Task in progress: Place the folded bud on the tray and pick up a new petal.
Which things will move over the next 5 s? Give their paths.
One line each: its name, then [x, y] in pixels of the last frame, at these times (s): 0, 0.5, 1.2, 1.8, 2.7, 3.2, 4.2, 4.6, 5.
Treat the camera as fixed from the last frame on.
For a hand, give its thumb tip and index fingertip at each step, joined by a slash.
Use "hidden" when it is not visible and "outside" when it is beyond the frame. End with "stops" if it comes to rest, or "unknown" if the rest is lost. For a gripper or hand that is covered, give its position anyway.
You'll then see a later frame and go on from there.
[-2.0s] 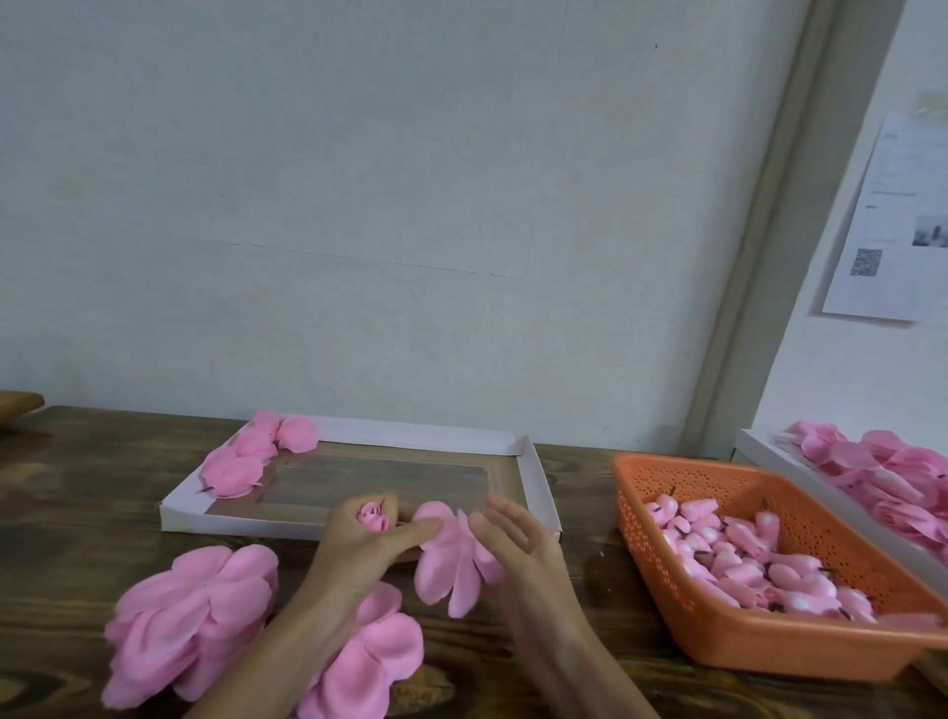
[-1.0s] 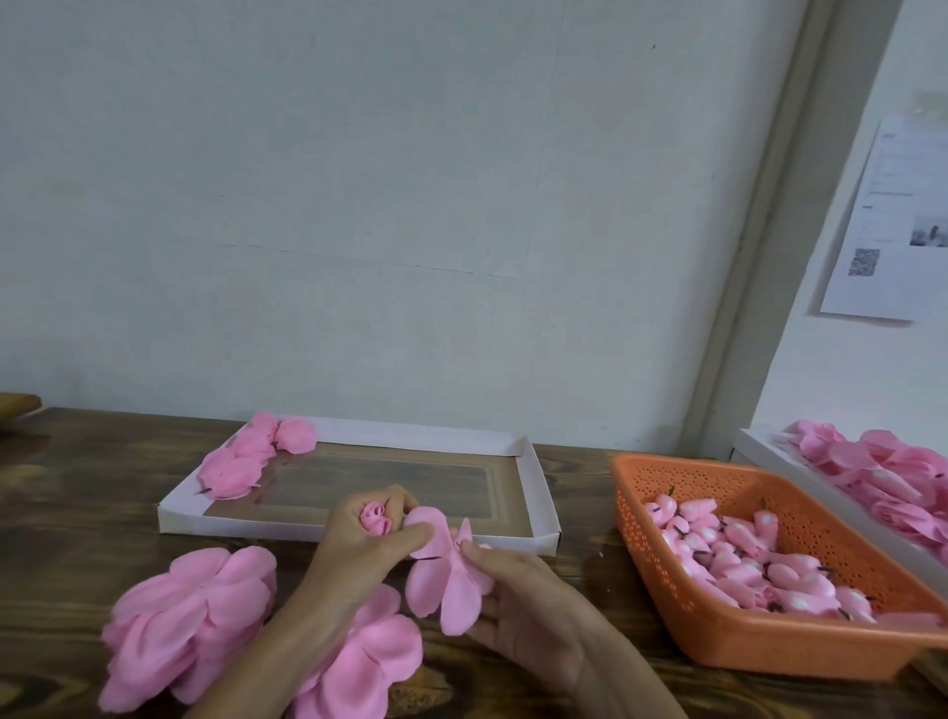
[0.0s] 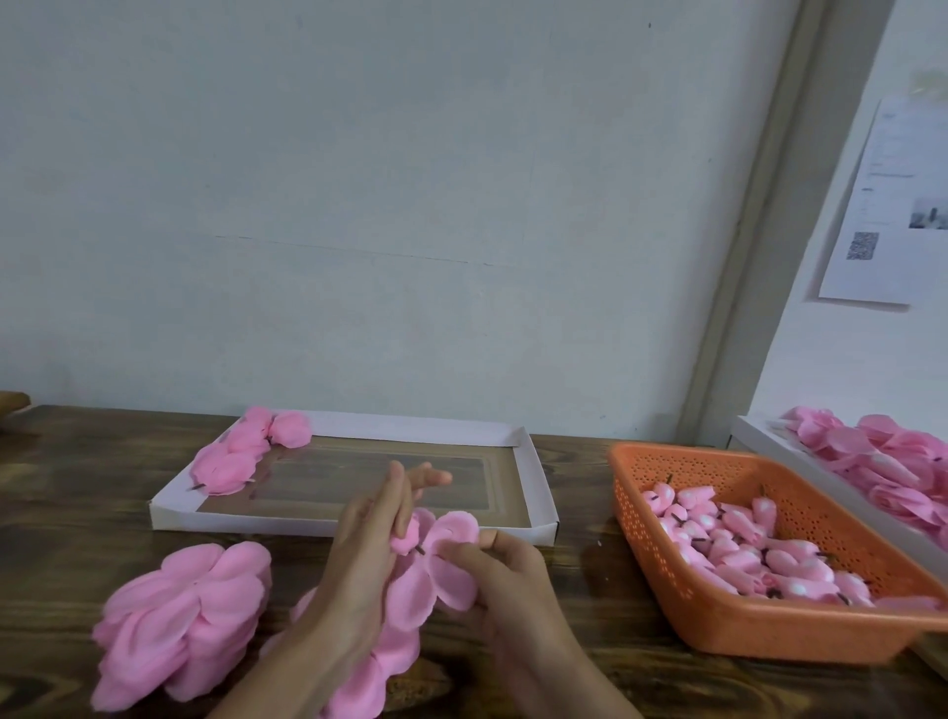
pink fabric rose bud: [404, 538] [408, 548] [399, 520] [435, 511] [442, 511] [436, 508] [425, 501] [431, 505] [415, 492]
pink multi-lobed fabric petal: [431, 563] [433, 559] [423, 581] [454, 568] [468, 541] [456, 546] [437, 540] [452, 544] [448, 525]
left hand: [398, 465]/[437, 526] [410, 479]/[448, 526] [429, 479]/[443, 464] [456, 510]/[469, 499] [447, 523]/[455, 495] [444, 521]/[450, 490] [441, 519]/[435, 489] [444, 530]/[427, 505] [437, 513]/[405, 495]
right hand: [438, 554]/[440, 561] [435, 533]/[441, 545] [426, 536]/[419, 516] [426, 544]/[433, 510] [484, 510]/[497, 509] [471, 503]/[468, 496] [439, 526]/[442, 496] [441, 538]/[448, 495] [457, 539]/[464, 523]

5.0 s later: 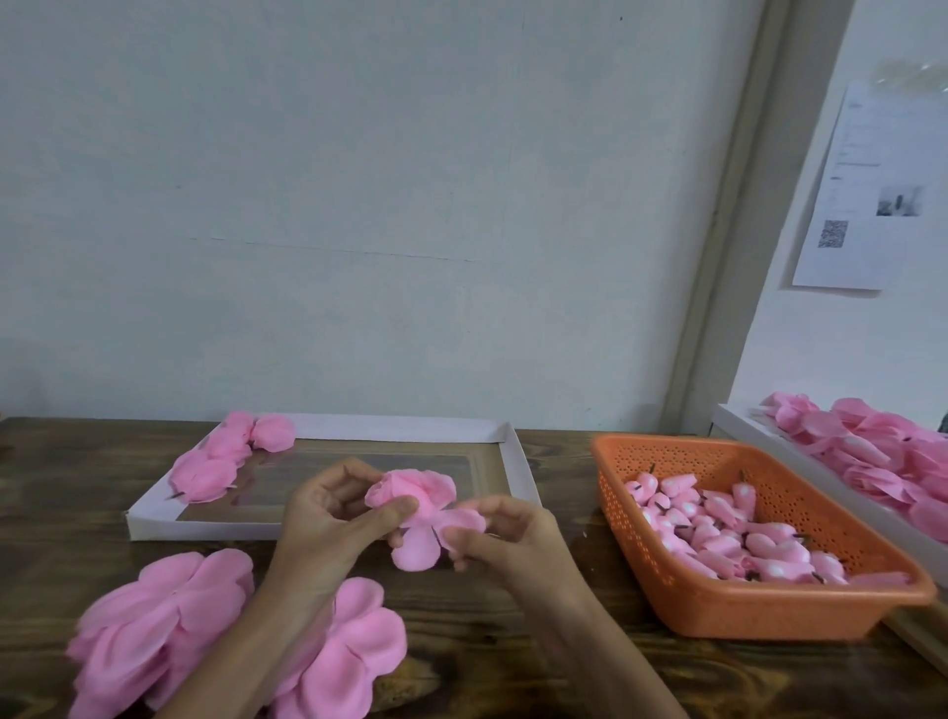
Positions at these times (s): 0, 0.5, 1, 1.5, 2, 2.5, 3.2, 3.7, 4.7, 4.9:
pink fabric rose bud: [397, 492] [411, 507] [412, 507] [408, 498] [409, 502] [405, 499] [392, 497] stops
pink multi-lobed fabric petal: [431, 523] [445, 525] [428, 542] [422, 548] [431, 544] [446, 533] [418, 541] [430, 517] [422, 513] [426, 509]
left hand: [420, 512]/[386, 496] [425, 528]/[398, 504] [429, 523]/[401, 504] [427, 512]/[405, 499] [429, 518]/[415, 482] [424, 516]/[421, 480] [413, 508]/[400, 488] [404, 501]/[387, 478] [417, 507]/[401, 447] [417, 505]/[410, 475]
right hand: [441, 537]/[448, 520] [470, 509]/[480, 496] [445, 513]/[448, 509] [413, 543]/[430, 497] [419, 532]/[438, 500] [463, 484]/[460, 496] [416, 535]/[423, 475] [441, 528]/[450, 519] [403, 550]/[434, 514] [420, 532]/[430, 532]

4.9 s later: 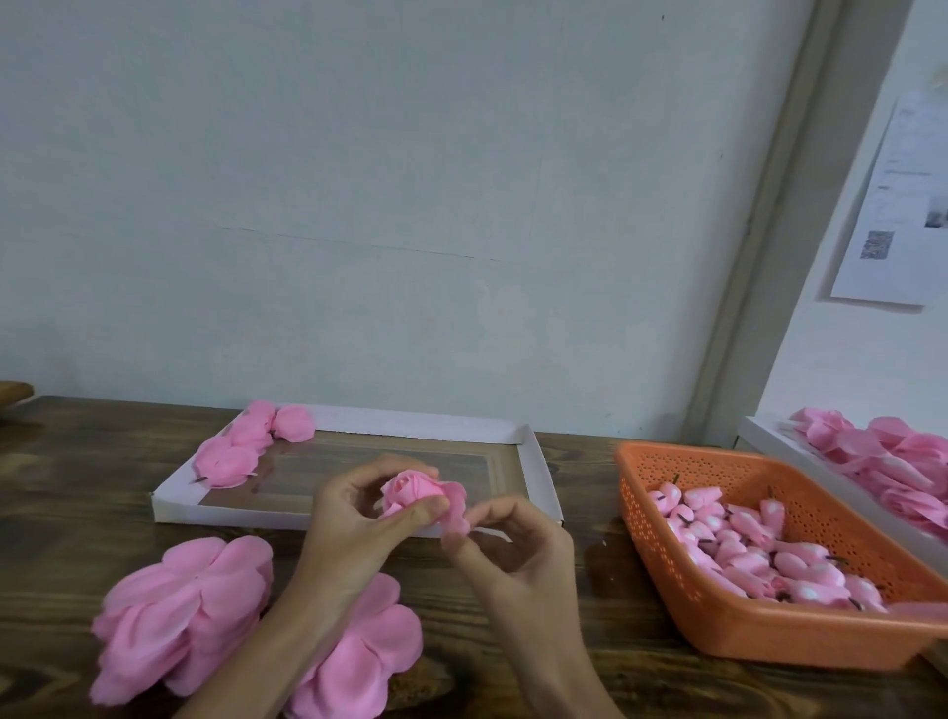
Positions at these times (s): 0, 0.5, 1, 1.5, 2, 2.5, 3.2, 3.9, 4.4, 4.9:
pink fabric rose bud: [410, 494] [407, 499] [408, 494] [406, 503] [417, 512] [415, 508] [427, 539] [481, 487] [484, 488] [470, 499]
pink multi-lobed fabric petal: [449, 507] [466, 512] [460, 505] [469, 512] [442, 518] [442, 533] [424, 559] [468, 504] [454, 505] [451, 512]
left hand: [441, 503]/[433, 473] [454, 501]/[434, 485] [446, 499]/[432, 469] [449, 508]/[436, 493] [469, 521]/[456, 483] [450, 514]/[445, 489] [454, 496]/[445, 463] [456, 496]/[448, 471] [462, 533]/[471, 509] [463, 531]/[466, 514]
right hand: [442, 531]/[453, 532] [482, 528]/[496, 541] [471, 501]/[486, 519] [491, 516]/[501, 527] [462, 514]/[456, 511] [445, 529]/[446, 508] [423, 551]/[424, 525] [483, 499]/[476, 474] [486, 494]/[474, 476] [463, 516]/[463, 503]

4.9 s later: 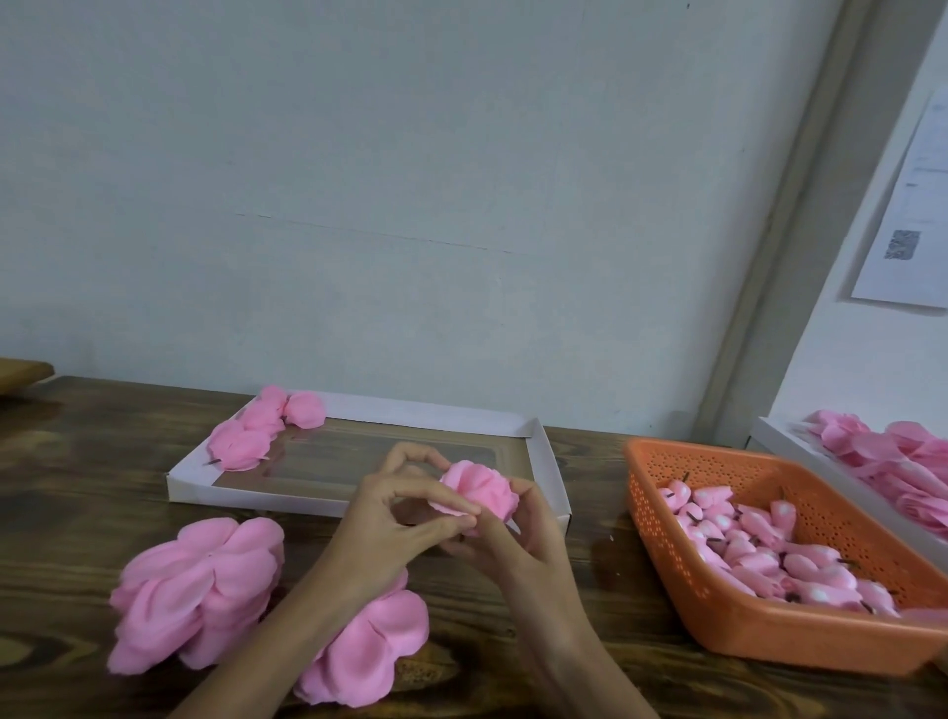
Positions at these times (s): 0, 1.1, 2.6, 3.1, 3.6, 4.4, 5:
pink fabric rose bud: [480, 489] [444, 507] [418, 492] [425, 507] [415, 497] [416, 499] [406, 498]
pink multi-lobed fabric petal: [461, 501] [456, 537] [429, 506] [431, 522] [440, 524] [437, 527] [427, 491]
left hand: [472, 520]/[476, 503] [494, 534]/[485, 479] [472, 506]/[463, 476] [487, 532]/[464, 472] [470, 499]/[471, 480] [485, 495]/[479, 509] [472, 499]/[449, 498]
right hand: [472, 505]/[473, 492] [446, 525]/[448, 487] [474, 510]/[449, 496] [430, 543]/[427, 485] [423, 540]/[432, 487] [416, 538]/[407, 493] [466, 522]/[467, 516]

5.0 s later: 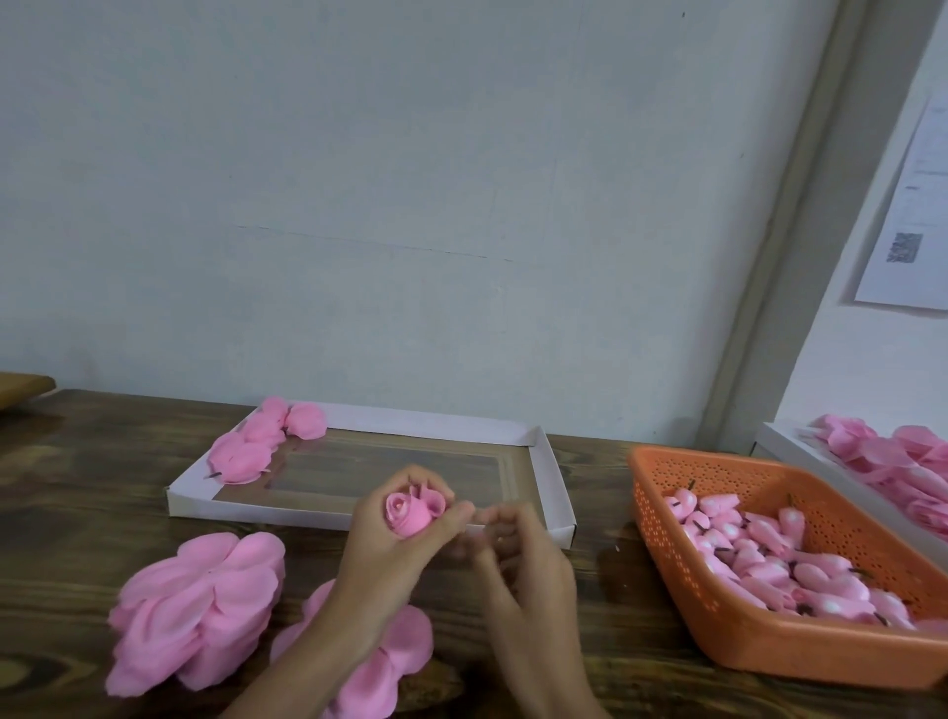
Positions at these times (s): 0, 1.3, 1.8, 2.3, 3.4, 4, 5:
pink fabric rose bud: [409, 511] [492, 523] [495, 543] [500, 545] [505, 552] [478, 516] [463, 534]
pink multi-lobed fabric petal: [430, 504] [441, 546] [436, 545] [426, 529] [444, 587] [439, 581] [436, 564]
left hand: [475, 512]/[453, 511] [461, 498]/[476, 518] [464, 550]/[463, 511] [439, 526]/[443, 515] [493, 553]/[491, 528] [479, 536]/[475, 497] [483, 558]/[492, 492]
right hand: [470, 535]/[471, 529] [493, 523]/[508, 530] [471, 558]/[483, 528] [481, 552]/[488, 519] [484, 576]/[490, 515] [479, 534]/[512, 490] [449, 554]/[475, 516]

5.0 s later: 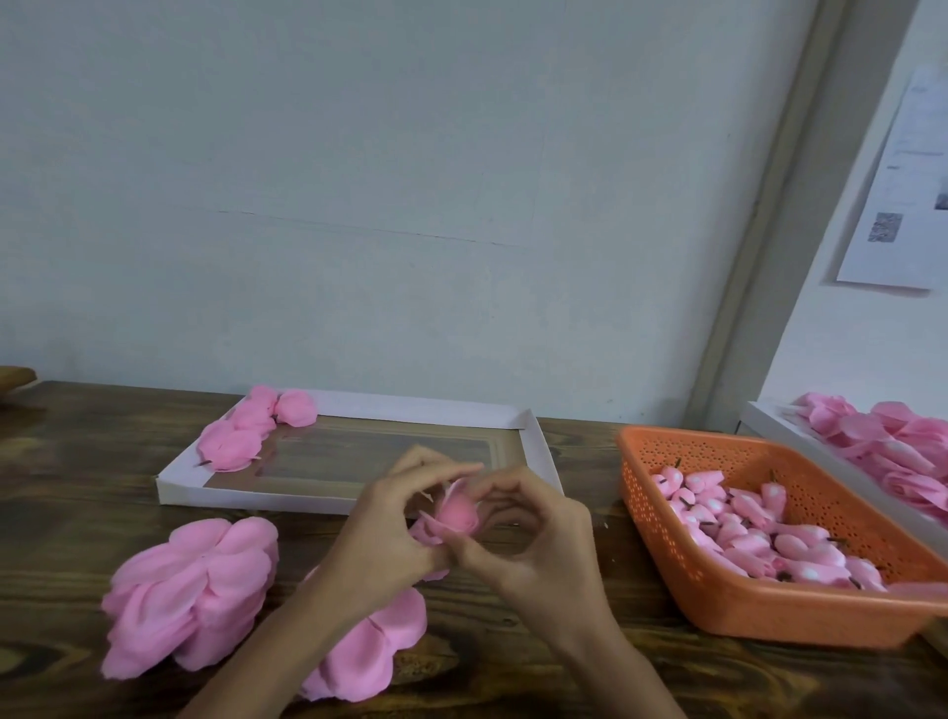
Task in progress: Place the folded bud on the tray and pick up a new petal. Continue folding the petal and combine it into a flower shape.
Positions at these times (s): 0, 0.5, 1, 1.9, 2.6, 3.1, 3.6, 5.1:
pink fabric rose bud: [455, 513] [429, 525] [398, 493] [398, 497] [424, 480] [452, 468] [450, 470] [466, 476]
left hand: [474, 536]/[483, 472] [450, 558]/[459, 523] [467, 498]/[443, 487] [466, 473]/[469, 500] [472, 476]/[441, 444] [469, 481]/[456, 447] [453, 475]/[449, 443] [479, 502]/[470, 439]
right hand: [441, 532]/[465, 495] [442, 538]/[440, 513] [450, 516]/[454, 477] [419, 515]/[404, 496] [438, 503]/[427, 481] [473, 492]/[471, 465] [485, 500]/[480, 485] [498, 479]/[485, 467]

